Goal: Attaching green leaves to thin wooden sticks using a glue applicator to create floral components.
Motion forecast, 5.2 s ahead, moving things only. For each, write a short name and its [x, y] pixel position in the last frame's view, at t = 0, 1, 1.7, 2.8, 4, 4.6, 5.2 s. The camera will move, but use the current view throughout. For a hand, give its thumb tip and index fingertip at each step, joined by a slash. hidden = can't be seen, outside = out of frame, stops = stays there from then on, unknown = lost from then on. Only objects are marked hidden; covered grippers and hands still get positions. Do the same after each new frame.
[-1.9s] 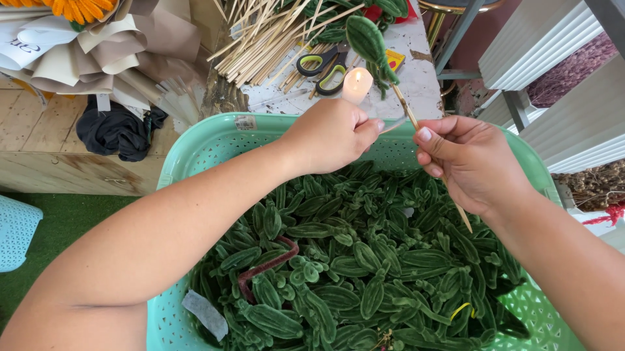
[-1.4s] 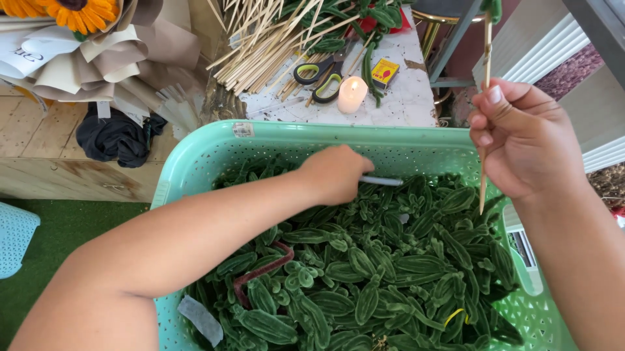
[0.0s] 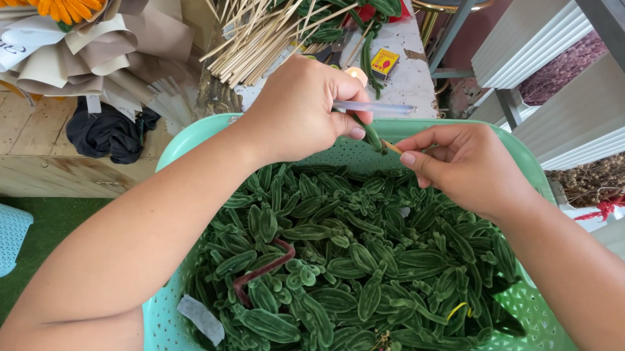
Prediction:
wooden stick with green leaf tip: [393, 148] [407, 148] [391, 154] [368, 162] [414, 99] [442, 87] [432, 93]
translucent glue stick: [363, 106] [356, 83] [354, 88] [352, 94] [281, 31] [328, 74] [331, 76]
green chenille leaf: [369, 134] [375, 118] [369, 132] [360, 141] [425, 74] [459, 60] [447, 65]
left hand: [358, 131]/[358, 130] [374, 106]/[368, 103] [362, 120]/[353, 117] [353, 127]/[330, 120] [321, 25]/[294, 54] [306, 81]/[334, 75] [312, 84]/[335, 78]
right hand: [403, 158]/[396, 154] [392, 152]/[407, 151] [390, 155]/[400, 157] [376, 166]/[381, 182] [423, 113]/[420, 138] [446, 95]/[438, 119] [437, 100]/[432, 124]

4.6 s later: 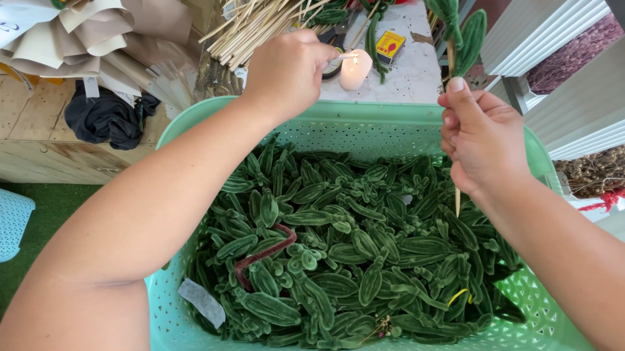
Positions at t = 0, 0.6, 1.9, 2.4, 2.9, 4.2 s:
wooden stick with green leaf tip: [451, 70] [441, 77] [433, 81] [423, 87] [422, 89] [492, 53]
translucent glue stick: [332, 58] [335, 60] [362, 60] [404, 88] [398, 97] [375, 174]
green chenille leaf: [471, 42] [458, 47] [448, 47] [438, 52] [435, 53] [510, 25]
left hand: [309, 65]/[338, 58] [315, 67]/[338, 62] [351, 66]/[367, 62] [392, 83]/[398, 86] [387, 94]/[382, 101] [372, 186]/[372, 165]
right hand: [456, 79]/[446, 104] [446, 84]/[439, 110] [434, 92]/[426, 105] [424, 100]/[417, 114] [423, 101]/[416, 115] [485, 67]/[480, 86]

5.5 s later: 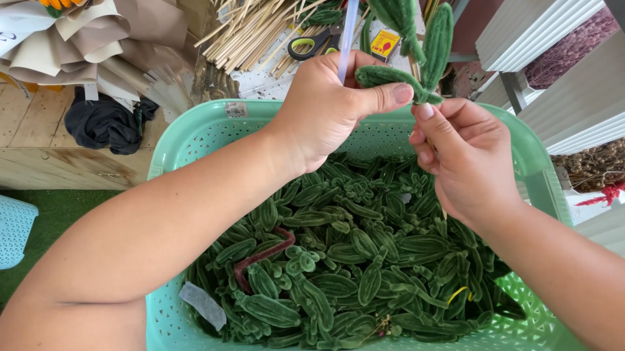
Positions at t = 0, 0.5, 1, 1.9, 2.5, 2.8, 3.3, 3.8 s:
wooden stick with green leaf tip: [418, 90] [415, 91] [410, 94] [426, 100] [435, 87] [404, 114] [408, 127] [402, 143]
translucent glue stick: [347, 44] [364, 58] [362, 64] [330, 71] [243, 19] [330, 83] [345, 103] [388, 156]
green chenille leaf: [437, 45] [430, 52] [423, 55] [429, 54] [439, 47] [405, 78] [386, 94] hidden
green chenille leaf: [389, 78] [387, 90] [385, 94] [396, 106] [404, 99] [378, 124] [375, 125] hidden
left hand: [408, 93]/[393, 81] [408, 97]/[364, 105] [403, 100]/[358, 109] [370, 111]/[378, 101] [333, 43]/outside [367, 101]/[363, 66] [342, 110]/[333, 110] [371, 135]/[375, 141]
right hand: [423, 108]/[429, 122] [417, 110]/[425, 125] [415, 114]/[421, 128] [432, 110]/[444, 129] [445, 98]/[453, 120] [417, 121]/[432, 138] [407, 124]/[432, 146] [390, 145]/[407, 158]

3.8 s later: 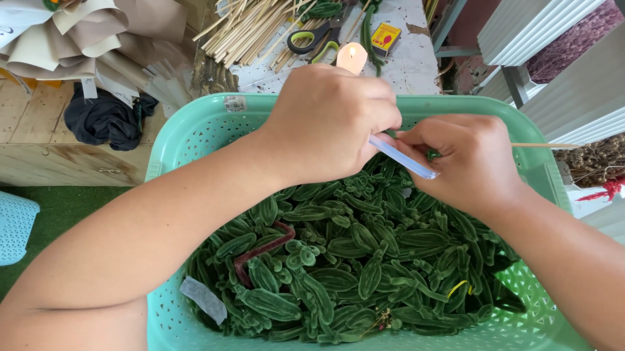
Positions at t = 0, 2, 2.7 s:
wooden stick with green leaf tip: [404, 138] [424, 75] [415, 95]
translucent glue stick: [391, 151] [257, 4] [377, 93]
green chenille leaf: hidden [432, 38] [425, 54]
left hand: [373, 130]/[378, 136] outside/[276, 19] [405, 98]/[372, 115]
right hand: [392, 141]/[410, 154] [430, 93]/[437, 79] [419, 105]/[423, 106]

